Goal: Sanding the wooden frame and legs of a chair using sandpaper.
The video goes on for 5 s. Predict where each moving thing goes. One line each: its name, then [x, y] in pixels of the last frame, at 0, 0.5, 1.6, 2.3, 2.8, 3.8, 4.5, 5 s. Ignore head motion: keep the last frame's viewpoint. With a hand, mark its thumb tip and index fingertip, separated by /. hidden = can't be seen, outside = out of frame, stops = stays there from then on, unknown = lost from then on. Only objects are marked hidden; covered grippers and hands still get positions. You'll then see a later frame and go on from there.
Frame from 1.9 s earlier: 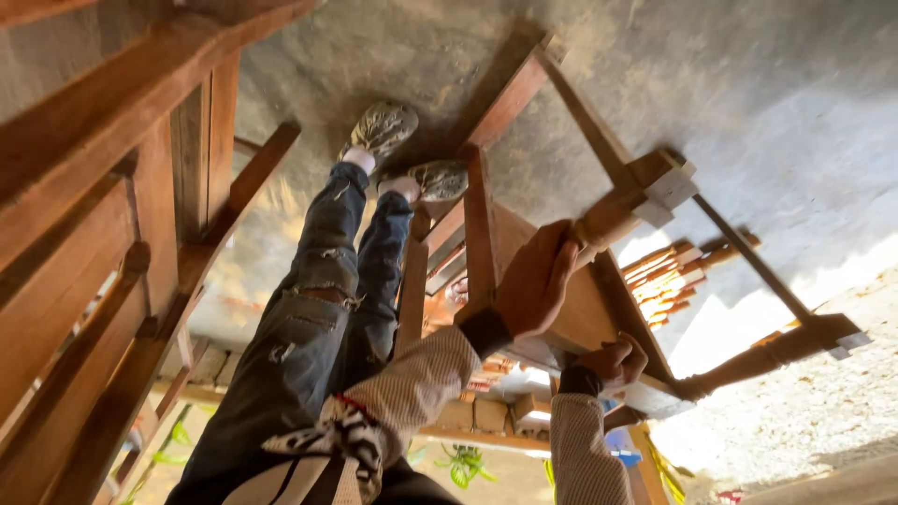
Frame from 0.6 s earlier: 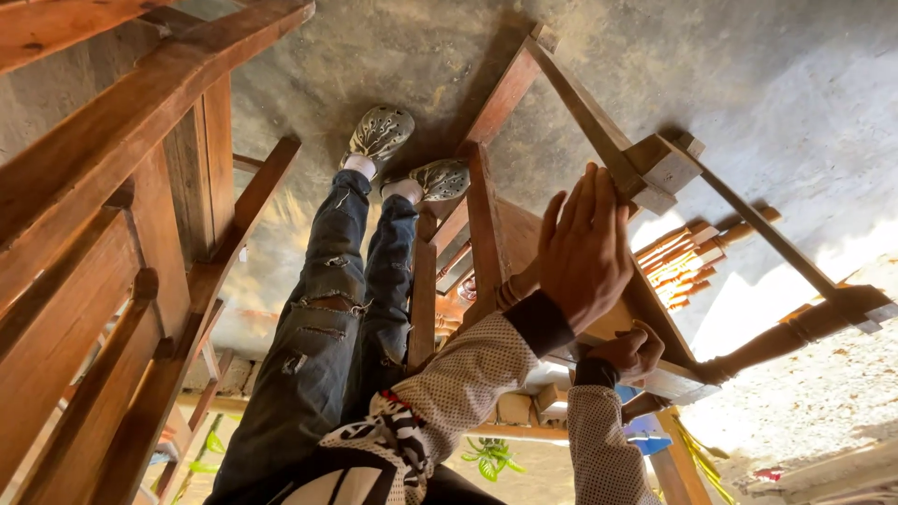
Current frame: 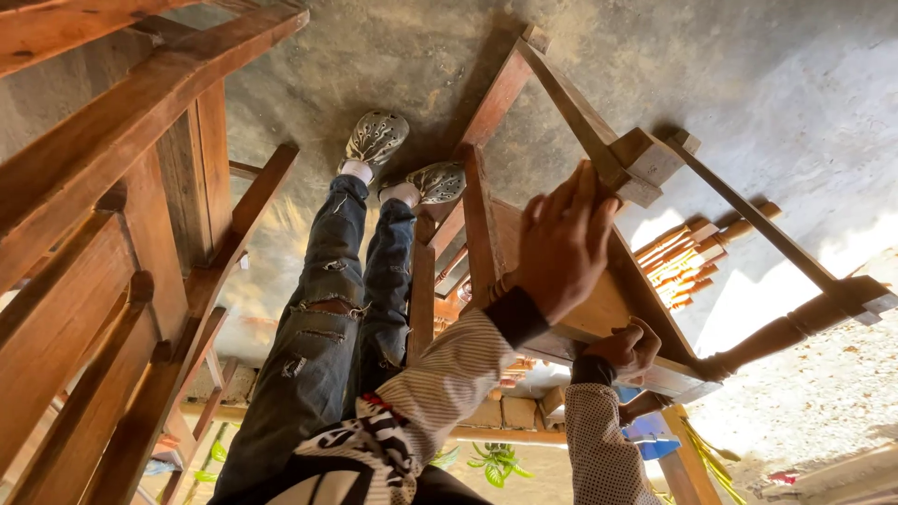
left hand: [620, 205]/[595, 163] [602, 224]/[583, 202] [614, 214]/[587, 183] [615, 239]/[578, 207] [636, 263]/[612, 239] [527, 242]/[537, 232] [531, 238]/[543, 249] [578, 249]/[561, 213]

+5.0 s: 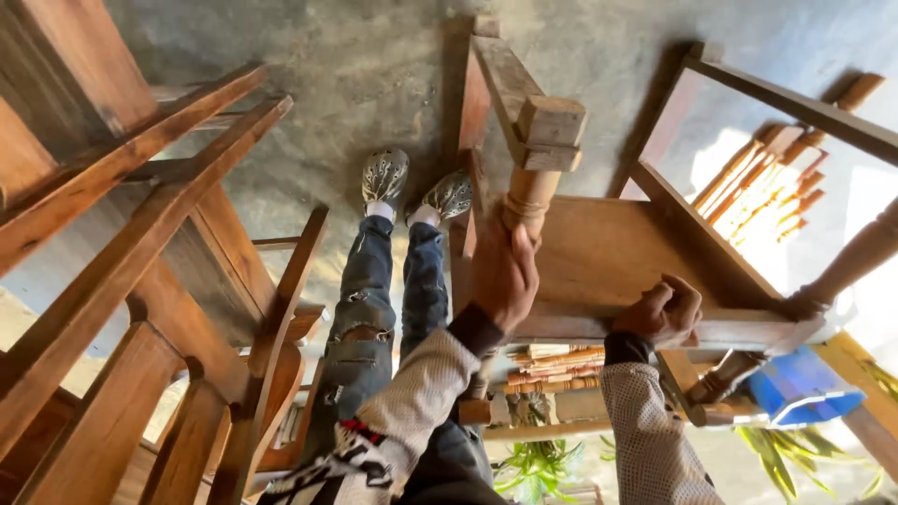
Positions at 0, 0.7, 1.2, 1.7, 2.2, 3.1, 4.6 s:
folded brown sandpaper: hidden hidden [451, 309] [538, 303] [555, 215] [553, 213] [529, 212]
left hand: [525, 229]/[506, 197] [538, 245]/[508, 214] [416, 298]/[449, 307] [462, 297]/[469, 292] [471, 231]/[461, 214] [517, 213]/[516, 202] [501, 207]/[493, 204]
right hand: [667, 285]/[666, 276] [671, 287]/[676, 281] [446, 345]/[453, 295] [528, 330]/[537, 303] [560, 233]/[568, 222] [568, 215]/[566, 214] [554, 209]/[560, 213]

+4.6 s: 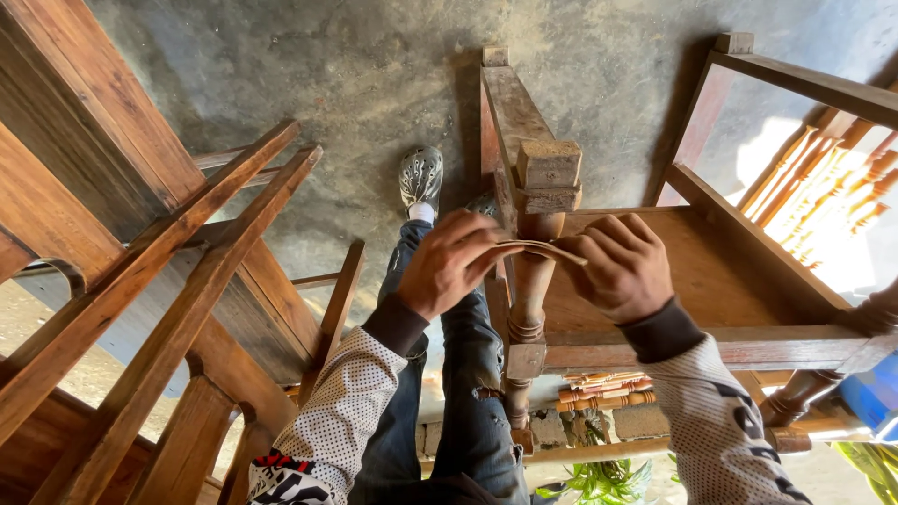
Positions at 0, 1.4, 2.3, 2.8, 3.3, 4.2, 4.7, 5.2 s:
folded brown sandpaper: [539, 248] [553, 226] [637, 227] [609, 247] [590, 252] [601, 291] [602, 273] [586, 261]
left hand: [510, 247]/[503, 244] [532, 239]/[523, 239] [463, 251]/[459, 263] [556, 169]/[547, 152] [631, 94]/[612, 109] [548, 159]/[539, 150] [582, 277]/[577, 263] [555, 264]/[563, 254]
right hand: [564, 243]/[571, 245] [569, 238]/[571, 240] [635, 241]/[639, 260] [612, 258]/[641, 265] [574, 279]/[595, 236] [600, 332]/[583, 298] [597, 266]/[603, 263] [587, 249]/[590, 249]

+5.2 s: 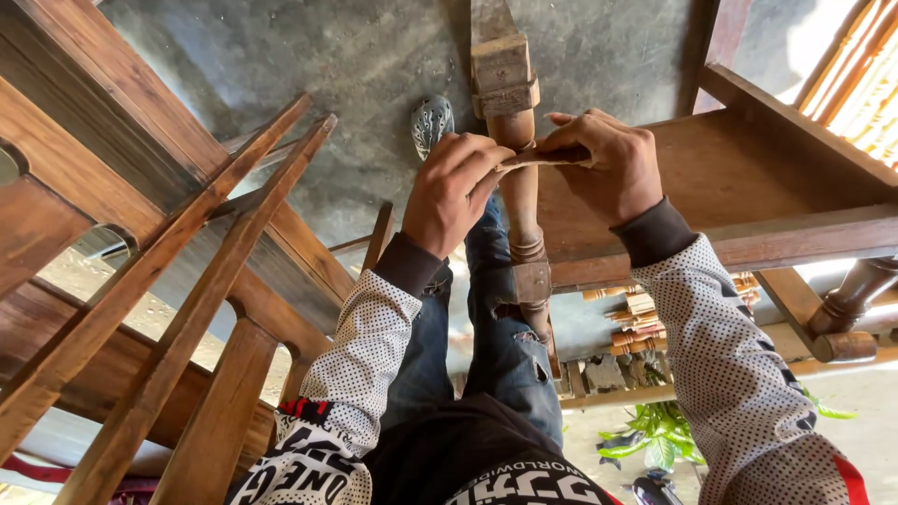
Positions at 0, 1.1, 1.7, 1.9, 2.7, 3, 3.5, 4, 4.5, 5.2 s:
folded brown sandpaper: [540, 159] [549, 162] [549, 162] [525, 168] [488, 179] [483, 177] [485, 176] [489, 179] [491, 179] [481, 181]
left hand: [508, 165]/[515, 154] [526, 174]/[531, 167] [529, 175]/[527, 174] [497, 171]/[506, 171] [469, 169]/[477, 160] [464, 162]/[468, 159] [467, 167]/[473, 165] [472, 169]/[483, 153] [478, 176]/[483, 158] [454, 164]/[465, 155]
right hand: [545, 149]/[542, 146] [543, 131]/[536, 131] [542, 135]/[541, 130] [541, 160]/[535, 149] [525, 174]/[500, 165] [520, 182]/[503, 169] [509, 179]/[499, 170] [506, 189]/[492, 174] [504, 183]/[496, 180] [505, 182]/[504, 177]

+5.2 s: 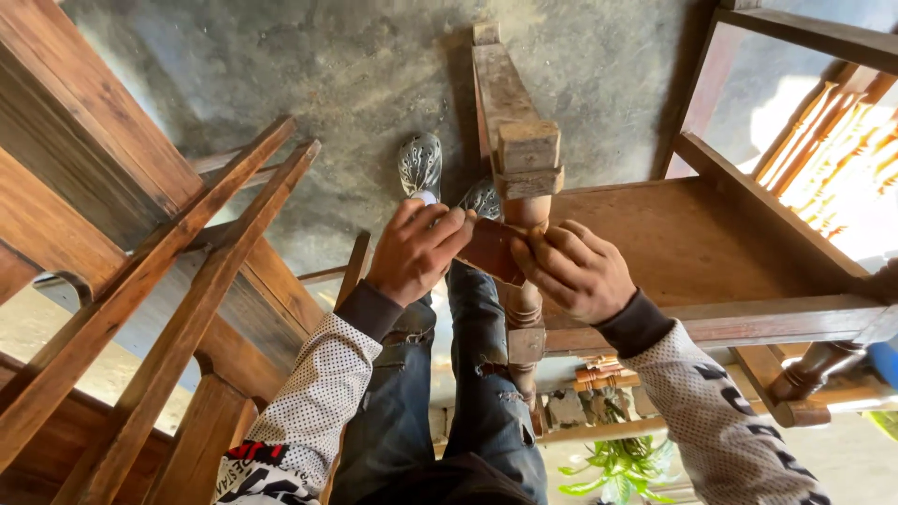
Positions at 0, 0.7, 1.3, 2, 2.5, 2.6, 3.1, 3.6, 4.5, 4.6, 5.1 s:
folded brown sandpaper: [494, 250] [554, 239] [503, 248] [555, 212] [524, 245] [494, 249] [553, 356] [600, 249] [574, 226] [570, 211] [603, 241]
left hand: [464, 226]/[476, 218] [521, 252]/[515, 250] [461, 228]/[469, 225] [539, 240]/[543, 244] [483, 226]/[484, 224] [448, 237]/[445, 233] [531, 377]/[498, 384] [571, 77]/[565, 87] [632, 34]/[608, 63] [622, 39]/[600, 63] [621, 35]/[597, 58]
right hand: [523, 257]/[519, 250] [563, 216]/[564, 207] [546, 273]/[553, 258] [559, 204]/[530, 180] [562, 254]/[560, 241] [555, 260]/[538, 245] [554, 389]/[591, 356] [598, 268]/[611, 225] [559, 261]/[594, 200] [564, 234]/[593, 181] [590, 268]/[612, 213]

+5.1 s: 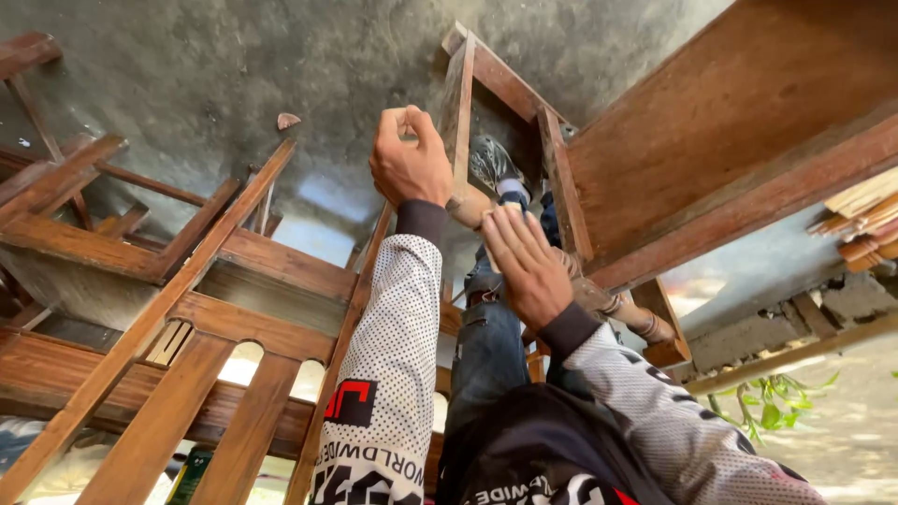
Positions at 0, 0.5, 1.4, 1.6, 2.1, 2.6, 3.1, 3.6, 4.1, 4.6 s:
folded brown sandpaper: [495, 236] [506, 231] [488, 247] [488, 225] [480, 242] [535, 246] [490, 207] [568, 256] [516, 239] [544, 247]
left hand: [412, 110]/[417, 125] [416, 103]/[421, 119] [416, 107]/[423, 117] [414, 106]/[419, 117] [413, 105]/[418, 124] [419, 109]/[421, 115] [424, 109]/[429, 117] [417, 102]/[425, 116] [419, 107]/[420, 128] [422, 95]/[422, 107]
right hand: [506, 255]/[480, 219] [516, 251]/[496, 214] [485, 260]/[479, 217] [483, 261]/[471, 226] [480, 251]/[475, 207] [535, 271]/[540, 227] [491, 227]/[492, 183] [581, 269]/[567, 238] [518, 259]/[509, 217] [554, 268]/[542, 227]

